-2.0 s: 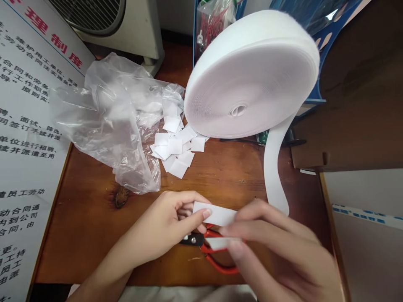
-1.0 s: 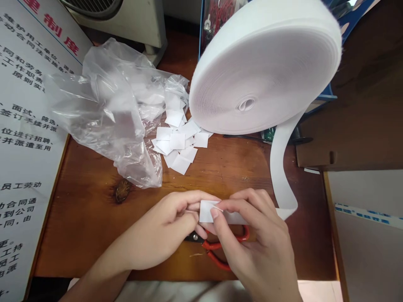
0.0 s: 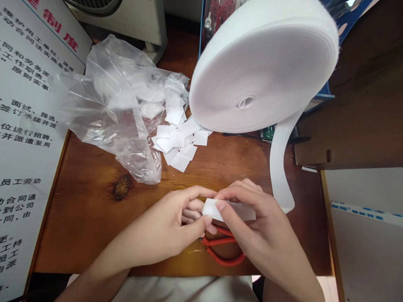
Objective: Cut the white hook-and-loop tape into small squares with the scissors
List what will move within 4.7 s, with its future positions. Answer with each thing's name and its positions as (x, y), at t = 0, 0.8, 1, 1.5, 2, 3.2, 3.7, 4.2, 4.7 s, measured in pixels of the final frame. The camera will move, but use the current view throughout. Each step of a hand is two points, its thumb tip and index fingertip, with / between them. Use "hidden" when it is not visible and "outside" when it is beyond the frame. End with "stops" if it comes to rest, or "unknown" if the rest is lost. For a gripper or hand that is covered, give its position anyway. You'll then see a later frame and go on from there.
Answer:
red-handled scissors: (207, 240) (207, 240) (207, 240) (207, 240) (204, 235) hidden (228, 243) (230, 240) (228, 235)
white hook-and-loop tape strip from the roll: (243, 212) (244, 211) (246, 209) (249, 217) (244, 190) (243, 177) (249, 194) (247, 189) (253, 186)
small white tape square: (213, 209) (215, 209) (215, 207) (214, 222) (196, 189) (186, 190) (194, 202) (199, 197) (200, 196)
left hand: (217, 218)/(222, 199) (223, 209)/(224, 220) (220, 208)/(220, 222) (225, 227)/(223, 237) (203, 189)/(199, 209) (191, 183)/(201, 209) (201, 198)/(205, 226) (204, 197)/(211, 190) (203, 195)/(194, 190)
right hand: (219, 201)/(216, 214) (220, 198)/(216, 212) (223, 200)/(219, 207) (221, 210)/(220, 223) (237, 241)/(220, 231) unknown

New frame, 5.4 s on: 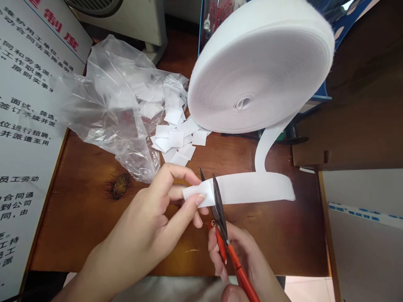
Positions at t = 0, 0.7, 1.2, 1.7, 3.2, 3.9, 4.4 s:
right hand: (202, 294)/(207, 257) (216, 269)/(208, 254) (213, 258)/(207, 257) (218, 261)/(207, 258) (216, 270)/(207, 254) (221, 270)/(207, 252) (217, 252)/(207, 257)

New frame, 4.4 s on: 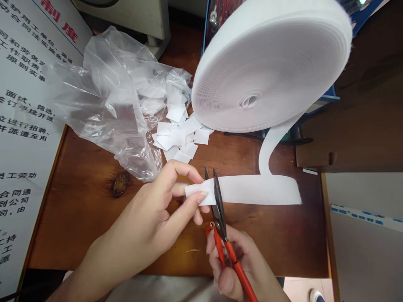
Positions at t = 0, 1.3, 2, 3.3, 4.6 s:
red-handled scissors: (222, 232) (220, 230) (217, 232) (211, 232) (211, 232)
white hook-and-loop tape strip from the roll: (254, 190) (251, 191) (247, 200) (229, 194) (270, 181)
small white tape square: (201, 194) (199, 192) (197, 192) (244, 216) (214, 201)
left hand: (203, 192)/(198, 188) (203, 186)/(197, 186) (201, 188)/(192, 187) (176, 165)/(183, 155) (208, 192)/(223, 194)
right hand: (220, 253)/(208, 258) (221, 280)/(209, 257) (202, 256)/(206, 259) (241, 218)/(236, 221) (230, 203)/(222, 203)

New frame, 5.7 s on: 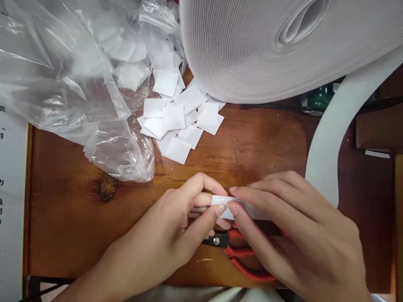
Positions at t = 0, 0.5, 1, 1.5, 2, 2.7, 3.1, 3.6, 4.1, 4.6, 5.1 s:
white hook-and-loop tape strip from the roll: (255, 211) (270, 221) (275, 221) (260, 218) (257, 218) (255, 217) (278, 219) (276, 218) (277, 218) (275, 227) (357, 209)
small white tape square: (224, 207) (230, 217) (233, 221) (231, 216) (228, 213) (227, 212) (234, 219) (233, 214) (233, 214) (234, 228) (228, 238)
left hand: (228, 206)/(227, 210) (231, 210)/(232, 214) (233, 229)/(238, 209) (229, 225)/(231, 206) (228, 226)/(230, 204) (228, 223)/(234, 202) (227, 202)/(245, 215) (235, 226)/(245, 212) (234, 229)/(243, 213) (235, 242)/(235, 242) (237, 240)/(226, 269)
right hand: (237, 208)/(237, 205) (242, 213)/(247, 226) (247, 211)/(249, 229) (228, 229)/(227, 206) (232, 223)/(226, 198) (235, 225)/(228, 206) (243, 208)/(242, 221) (246, 205)/(241, 222) (246, 205)/(243, 220) (242, 223)/(242, 245) (248, 238)/(257, 268)

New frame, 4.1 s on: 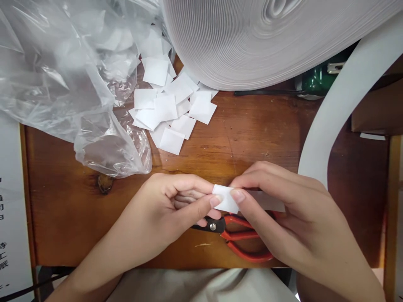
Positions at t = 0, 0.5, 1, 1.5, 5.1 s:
red-handled scissors: (222, 230) (222, 230) (222, 230) (220, 221) hidden
white hook-and-loop tape strip from the roll: (268, 201) (267, 210) (346, 187) (282, 172) (298, 194)
small white tape square: (225, 199) (226, 212) (220, 222) (195, 180) (205, 211)
left hand: (226, 213)/(235, 198) (228, 225)/(228, 225) (229, 223)/(220, 250) (205, 180)/(199, 203) (207, 216)/(216, 253)
right hand: (238, 190)/(235, 204) (233, 206)/(233, 227) (239, 220)/(248, 247) (263, 238)/(236, 227) unknown

